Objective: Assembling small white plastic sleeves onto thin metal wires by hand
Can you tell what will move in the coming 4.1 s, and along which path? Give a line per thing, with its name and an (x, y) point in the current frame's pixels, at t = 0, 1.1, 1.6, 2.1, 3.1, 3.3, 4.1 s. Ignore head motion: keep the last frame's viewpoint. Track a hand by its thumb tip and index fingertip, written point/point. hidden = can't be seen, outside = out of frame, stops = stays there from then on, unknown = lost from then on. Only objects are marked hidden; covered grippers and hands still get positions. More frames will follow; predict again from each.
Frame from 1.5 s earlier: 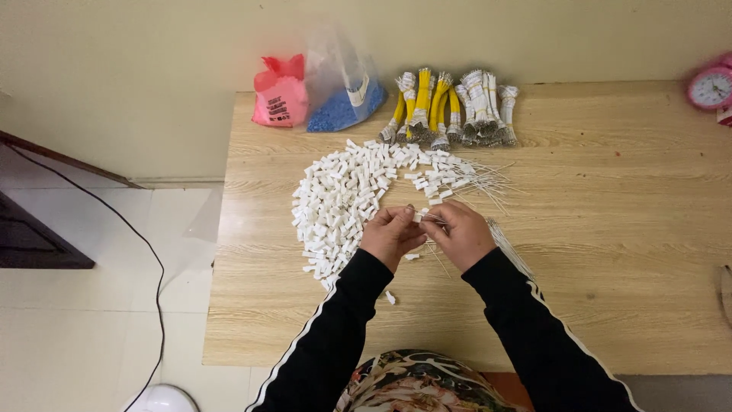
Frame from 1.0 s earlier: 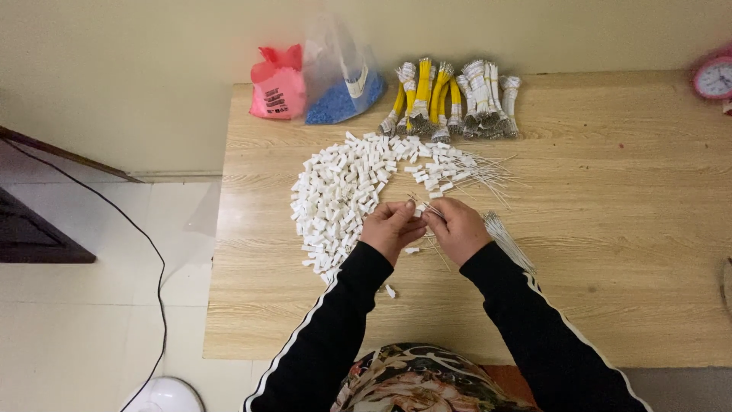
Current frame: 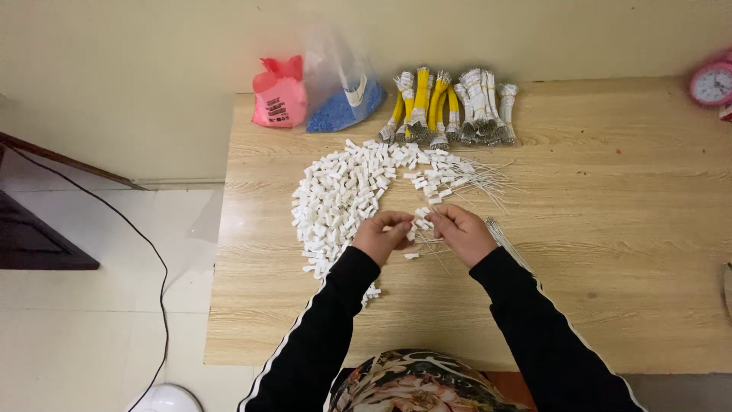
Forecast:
left hand: (413, 228)/(413, 219) (419, 221)/(413, 209) (418, 219)/(415, 213) (419, 219)/(416, 214) (403, 219)/(402, 201) (400, 220)/(396, 197) (403, 215)/(402, 199)

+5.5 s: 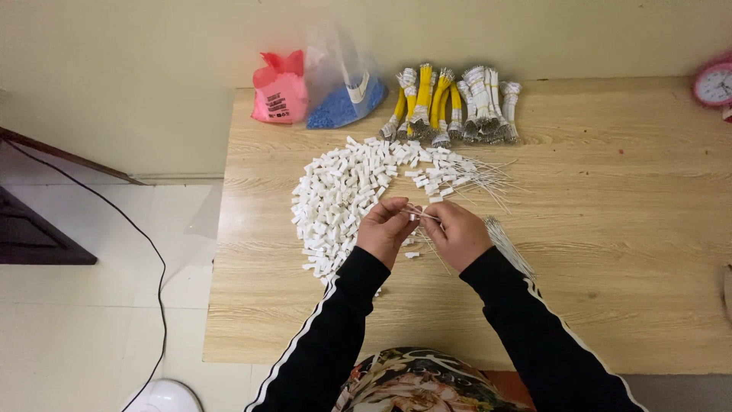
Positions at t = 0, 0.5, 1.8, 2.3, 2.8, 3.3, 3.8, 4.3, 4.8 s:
left hand: (409, 214)/(405, 201) (410, 217)/(407, 208) (396, 232)/(395, 223) (410, 215)/(412, 213) (408, 212)/(411, 211) (397, 207)/(400, 199) (400, 205)/(400, 214) (406, 202)/(404, 215) (385, 218)/(380, 215)

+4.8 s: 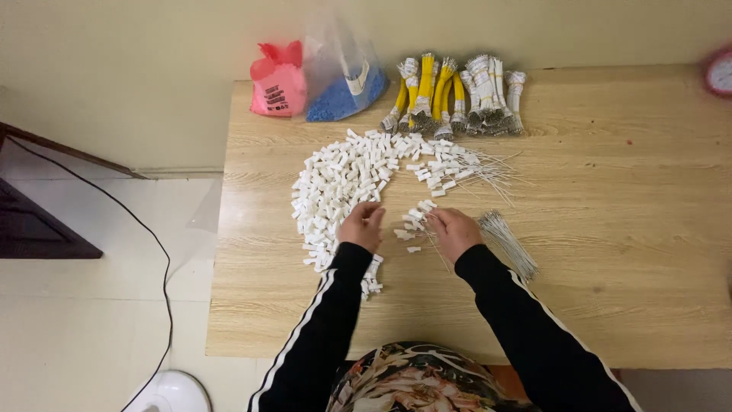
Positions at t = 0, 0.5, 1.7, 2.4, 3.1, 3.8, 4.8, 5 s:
white plastic sleeve: hidden hidden (421, 217) (409, 205) stops
few thin white wires: (436, 217) (443, 211) (429, 214) (425, 209) (424, 211) (420, 211) (426, 208) (427, 210)
left hand: (385, 211)/(380, 209) (374, 234)/(371, 231) (419, 220)/(423, 207) (400, 203)/(404, 198) stops

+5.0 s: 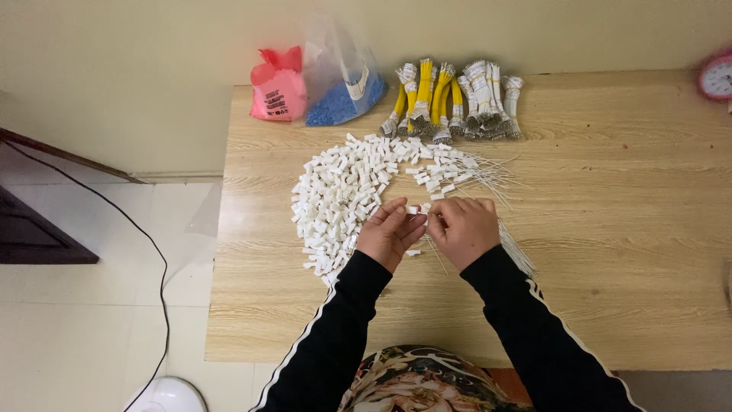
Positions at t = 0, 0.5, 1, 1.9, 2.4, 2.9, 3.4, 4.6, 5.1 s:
small bunch of thin white wires: hidden hidden hidden hidden (537, 220) (545, 218) (486, 216) (432, 223) (437, 225)
left hand: (402, 209)/(404, 202) (405, 211)/(406, 205) (397, 218)/(394, 211) (376, 204)/(377, 200) (387, 206)/(387, 202) (424, 234)/(433, 230) (427, 228)/(429, 216) (403, 223)/(410, 215) (409, 223)/(413, 218)
right hand: (429, 218)/(433, 213) (425, 220)/(427, 217) (423, 230)/(424, 226) (493, 242)/(505, 243) (532, 223)/(531, 225) (539, 225)/(543, 217) (477, 223)/(473, 224) (429, 227)/(431, 221) (430, 229)/(431, 222)

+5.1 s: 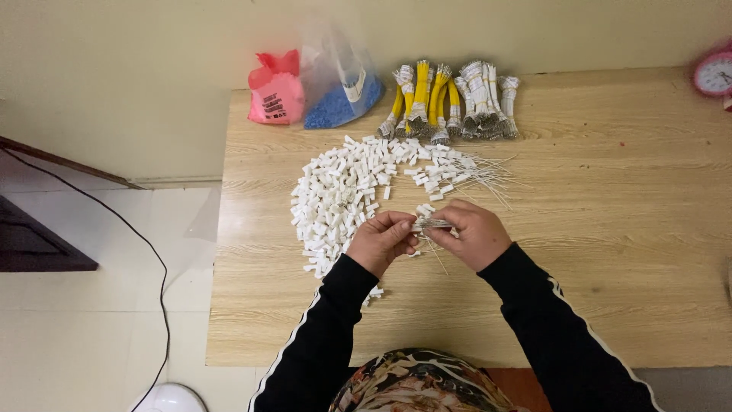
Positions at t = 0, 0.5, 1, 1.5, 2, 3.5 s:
small bunch of thin white wires: (437, 224) (435, 223) (440, 219) (456, 215) (452, 211) (445, 211)
left hand: (409, 223)/(413, 218) (411, 219)/(411, 221) (413, 221)/(410, 223) (393, 199)/(383, 191) (410, 204)/(414, 196) (417, 222)/(422, 210)
right hand: (430, 228)/(431, 222) (430, 228)/(430, 223) (439, 224)/(439, 218) (453, 217)/(453, 225) (447, 213)/(446, 223) (435, 214)/(436, 215)

